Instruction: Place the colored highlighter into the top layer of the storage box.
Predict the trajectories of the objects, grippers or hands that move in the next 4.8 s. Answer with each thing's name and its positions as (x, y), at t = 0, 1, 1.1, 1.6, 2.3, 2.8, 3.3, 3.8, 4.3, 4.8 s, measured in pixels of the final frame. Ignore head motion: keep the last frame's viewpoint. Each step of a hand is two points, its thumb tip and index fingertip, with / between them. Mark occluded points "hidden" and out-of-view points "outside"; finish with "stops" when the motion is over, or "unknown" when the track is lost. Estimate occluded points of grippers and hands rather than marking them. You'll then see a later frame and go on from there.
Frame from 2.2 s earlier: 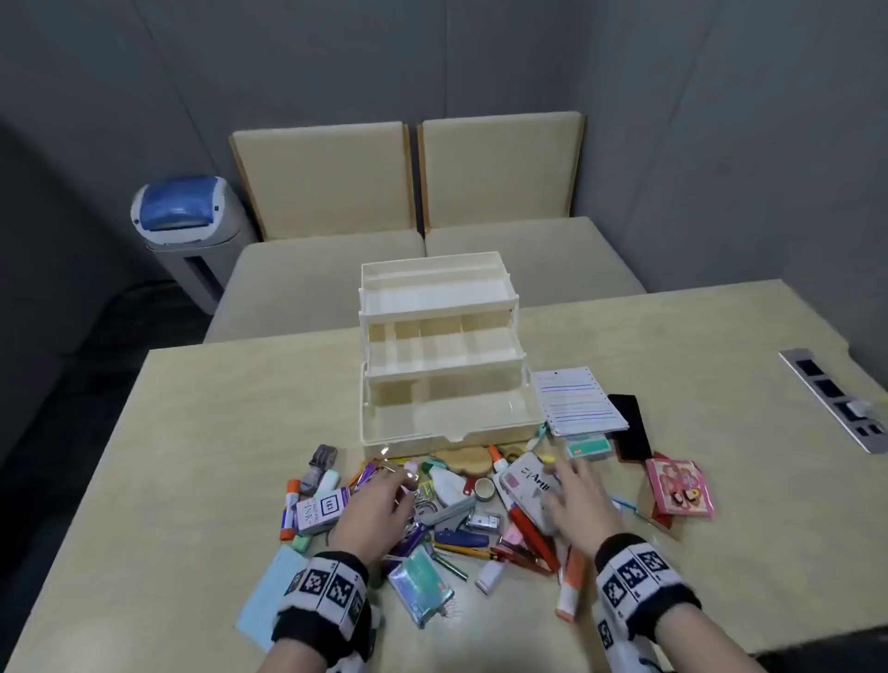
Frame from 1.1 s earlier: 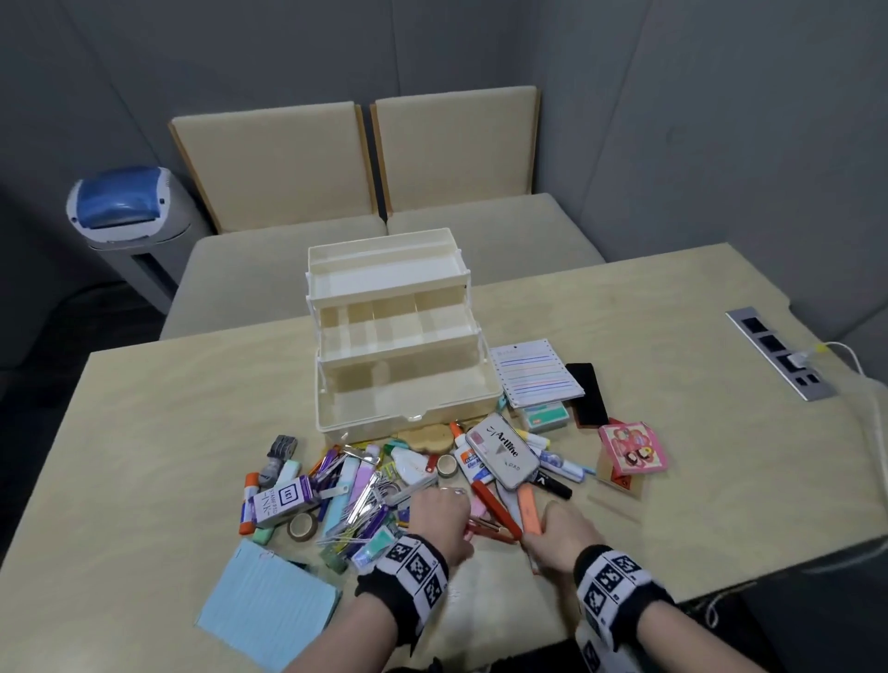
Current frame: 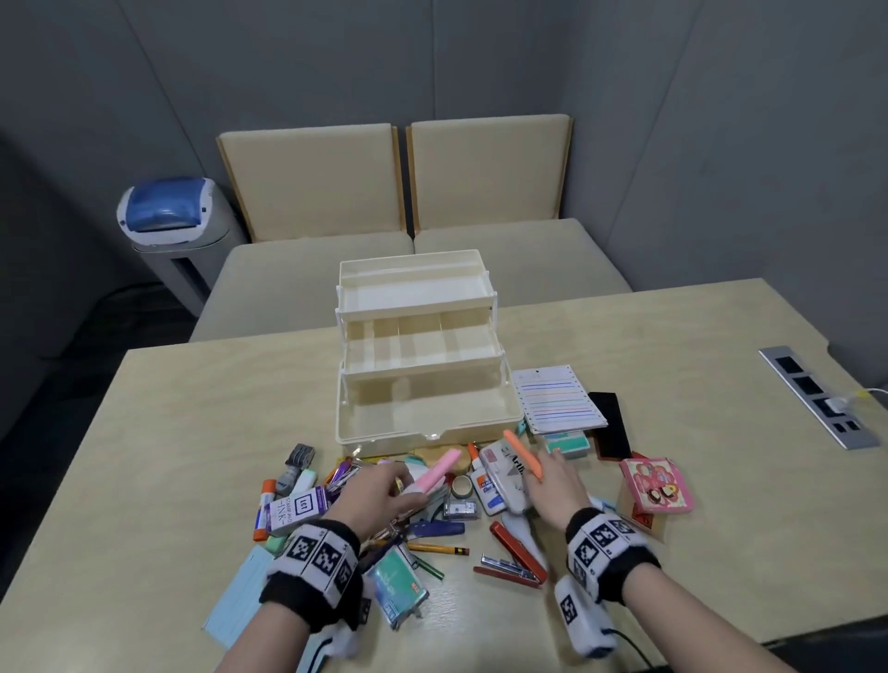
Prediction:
orange highlighter: (523, 454) (532, 438) (530, 437) (503, 452) (484, 452) (484, 461) (481, 438) (473, 243) (455, 270) (481, 242)
pink highlighter: (434, 473) (306, 457) (330, 463) (380, 469) (340, 469) (372, 478) (355, 462) (324, 309) (369, 264) (390, 282)
yellow highlighter: (542, 459) (520, 441) (516, 443) (490, 471) (475, 473) (474, 479) (462, 462) (445, 262) (442, 287) (442, 287)
purple highlighter: (371, 500) (371, 500) (371, 500) (350, 486) (319, 464) hidden hidden hidden hidden hidden
light blue highlighter: (352, 503) (352, 503) (352, 503) (352, 503) (352, 503) (349, 445) (346, 376) (341, 291) (382, 253) (392, 276)
left hand: (428, 497)/(415, 491) (318, 469)/(321, 468) (343, 480)/(334, 476) (385, 485)/(367, 479) (333, 472)/(323, 476) (348, 487)/(348, 484) (356, 470)/(340, 455) (354, 320)/(340, 314) (388, 285)/(380, 266) (389, 305)/(388, 290)
right hand: (525, 475)/(517, 456) (531, 456)/(541, 454) (523, 456)/(531, 453) (491, 473)/(490, 452) (465, 474)/(468, 452) (468, 486)/(468, 457) (467, 464)/(465, 444) (465, 267)/(461, 260) (463, 279)/(450, 283) (487, 247)/(491, 255)

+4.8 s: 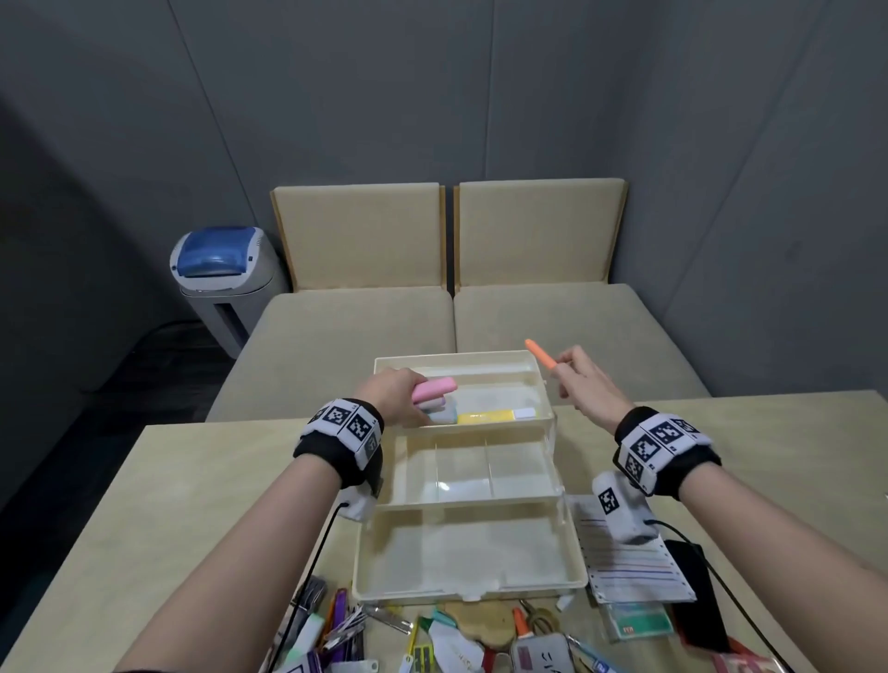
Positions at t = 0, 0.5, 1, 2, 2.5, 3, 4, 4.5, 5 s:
orange highlighter: (542, 355) (521, 375) (505, 385) (496, 403) stops
pink highlighter: (431, 390) (405, 367) (428, 391) (419, 384) (426, 360) (440, 384) (402, 391) (418, 391) (433, 391)
purple highlighter: hidden (415, 374) (419, 381) (425, 395) (419, 392) (429, 408) (422, 404) stops
left hand: (429, 420)/(428, 397) (418, 390)/(413, 378) (421, 419)/(419, 407) (424, 409)/(414, 404) (435, 384)/(435, 377) (427, 394)/(432, 396) (417, 359)/(396, 351) (451, 389)/(448, 371) (421, 404)/(404, 407)
right hand: (550, 362)/(554, 368) (537, 382)/(528, 365) (528, 386)/(512, 374) (527, 394)/(505, 388) (543, 433)/(523, 424) (531, 466)/(511, 461) (550, 476)/(529, 477) (552, 479)/(532, 478) (552, 489)/(531, 489)

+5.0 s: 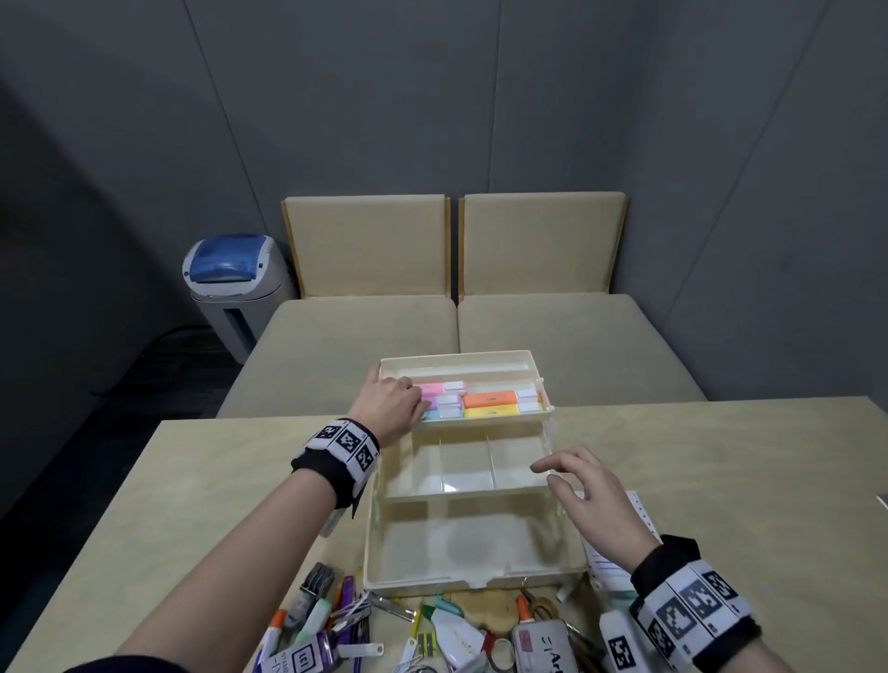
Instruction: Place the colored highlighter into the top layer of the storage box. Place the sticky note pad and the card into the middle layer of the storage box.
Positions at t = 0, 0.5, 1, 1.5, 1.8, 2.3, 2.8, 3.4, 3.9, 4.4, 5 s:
pink highlighter: (438, 387) (418, 389) stops
green highlighter: (314, 620) (314, 620) (314, 620) (289, 653) (295, 618) (412, 548) (492, 547) (534, 362) (496, 377) stops
glue stick with orange cap: (272, 636) (272, 636) (272, 636) (272, 636) (282, 624) (299, 605) (317, 584) (388, 629) (382, 636) stops
Artline stamp pad tin: (544, 648) (544, 648) (544, 648) (544, 648) (544, 648) (544, 648) (544, 648) (544, 648) (544, 648) (544, 648) outside
purple and white ink box: (298, 658) (298, 658) (298, 658) outside outside stops
gray date stamp: (311, 590) (311, 590) (311, 590) (319, 589) (330, 579) stops
left hand: (427, 399)/(411, 402) (358, 446)/(366, 444) (217, 653)/(228, 660) (219, 659)/(228, 666) (254, 619)/(262, 622) (238, 613)/(222, 594) (323, 593)/(320, 563) (389, 618)/(383, 604) (365, 584)/(363, 586) (347, 612)/(350, 612) (421, 653)/(423, 657)
right hand: (550, 477)/(531, 476) (524, 519)/(506, 519) (352, 660)/(333, 641) (334, 630)/(312, 606) (331, 607)/(313, 582) (419, 581)/(418, 579) (511, 585)/(506, 587) (568, 371)/(565, 372) (518, 374)/(525, 366) (512, 406)/(505, 402) outside/(509, 625)

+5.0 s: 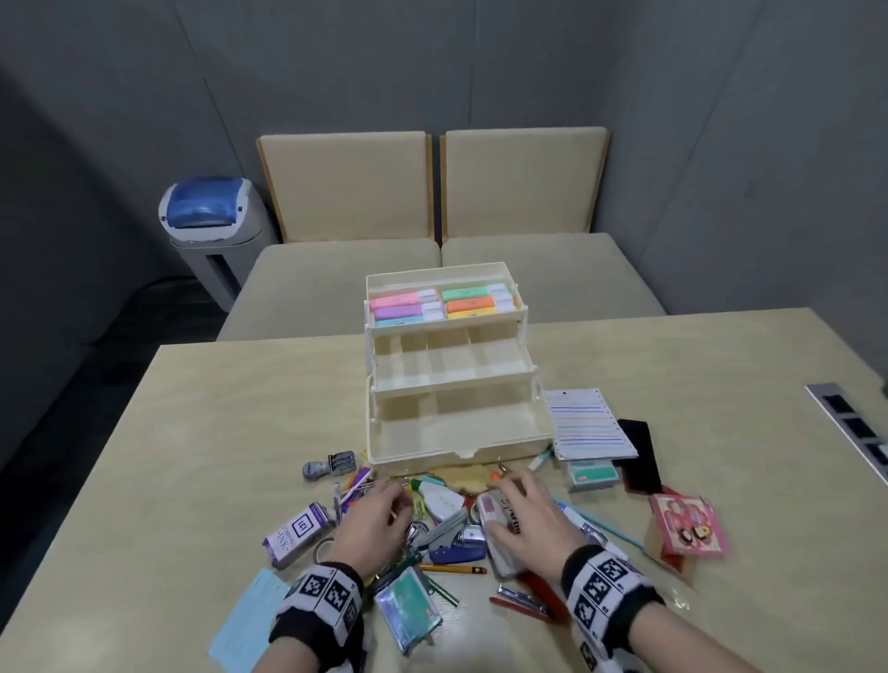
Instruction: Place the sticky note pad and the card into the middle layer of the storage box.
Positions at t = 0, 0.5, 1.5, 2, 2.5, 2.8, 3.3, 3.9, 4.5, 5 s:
Artline stamp pad tin: (501, 530) (510, 530) (516, 527) (395, 472) (350, 427) (352, 424) (327, 442) (336, 455) (347, 462) (291, 479)
white striped notepad: (587, 423) (587, 423) (614, 421) (475, 418) (463, 426) (459, 424) (452, 423) (427, 427) stops
left hand: (412, 505)/(413, 507) (379, 506)/(381, 510) (519, 522)/(501, 476) (383, 470)/(375, 461) (337, 431)/(332, 423) (338, 428)/(332, 421) (313, 447)/(308, 441) (321, 459)/(314, 454) (331, 463)/(329, 462) (271, 481)/(267, 480)
right hand: (485, 518)/(485, 482) (591, 445)/(628, 435) (659, 441)/(652, 425) (526, 413)/(510, 408) (493, 415)/(491, 412) (494, 421)/(486, 418) (485, 431)/(485, 424) (466, 409)/(468, 405) (486, 514)/(471, 492) (366, 581)/(362, 559)

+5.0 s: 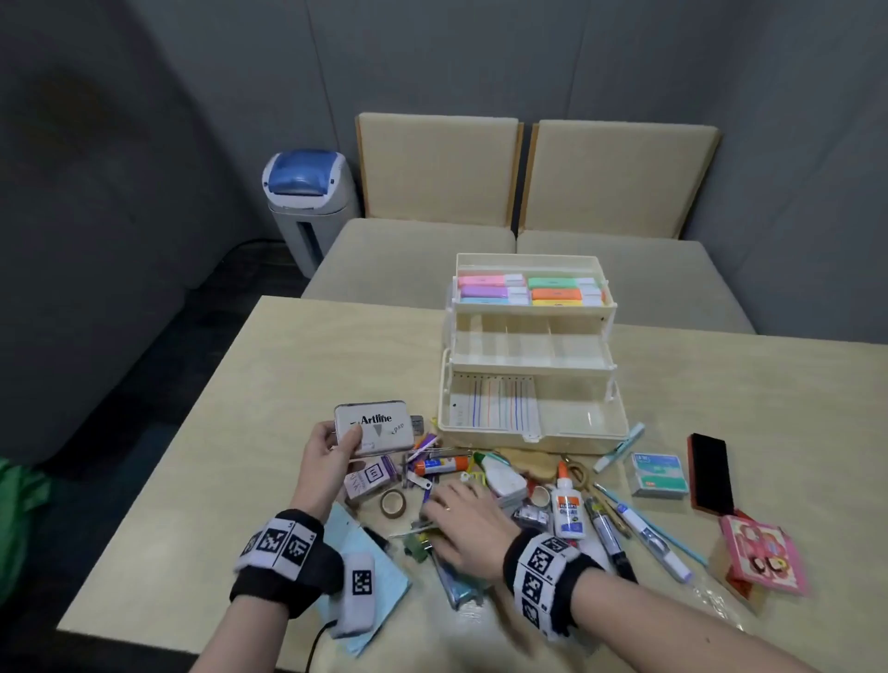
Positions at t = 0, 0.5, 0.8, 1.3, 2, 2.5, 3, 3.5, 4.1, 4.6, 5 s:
Artline stamp pad tin: (375, 427) (355, 414) (374, 392) (406, 417) (412, 436) (495, 402) (487, 406) (482, 398) (456, 396) stops
light blue sticky note pad: (365, 576) (331, 575) (336, 530) (436, 470) (483, 446) (538, 399) (524, 407) (527, 409) (508, 403) (512, 394) (512, 394)
left hand: (357, 426)/(351, 425) (329, 406)/(325, 406) (348, 383)/(345, 383) (383, 398)/(390, 402) (390, 414)/(399, 421) (480, 388)/(483, 390) (477, 391)/(468, 396) (514, 419)/(505, 413) (484, 407)/(485, 398) (483, 430)/(487, 431) (480, 480)/(480, 491)
right hand: (430, 532)/(427, 513) (372, 583)/(402, 550) (379, 525)/(394, 520) (478, 479)/(498, 463) (516, 421)/(519, 422) (558, 397)/(550, 389) (548, 412)/(545, 415) (550, 412)/(547, 413) (523, 407)/(527, 398) (585, 413)/(566, 408) (632, 486)/(623, 474)

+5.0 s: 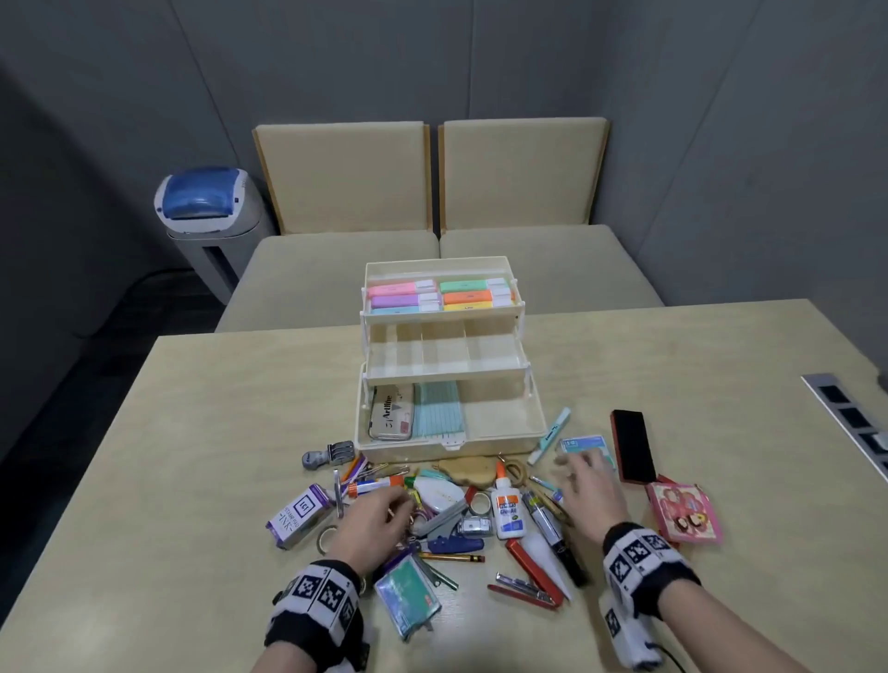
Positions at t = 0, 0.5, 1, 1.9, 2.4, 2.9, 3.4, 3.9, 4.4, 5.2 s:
pink cartoon card pack: (684, 512) (684, 512) (673, 506) (671, 523) (507, 404) (470, 402) (437, 396) (444, 398) (427, 394) (385, 394)
brown card with red label: (661, 543) (661, 543) (661, 543) (656, 563) (458, 413) (429, 409) (410, 396) stops
left hand: (413, 499)/(415, 511) (402, 499)/(407, 506) (426, 493)/(434, 499) (433, 449)/(442, 454) (433, 419)/(420, 432) (430, 425)/(406, 431) (429, 425)/(406, 430) (426, 424)/(408, 429) (414, 417)/(401, 423) (368, 425)/(360, 411)
right hand: (563, 474)/(553, 463) (601, 478)/(594, 442) (647, 506)/(699, 495) (657, 509)/(683, 503) (510, 396)/(511, 402) (471, 400)/(476, 402) (436, 398)/(440, 396) (457, 398)/(444, 398) (440, 403)/(438, 404) (428, 403)/(419, 394)

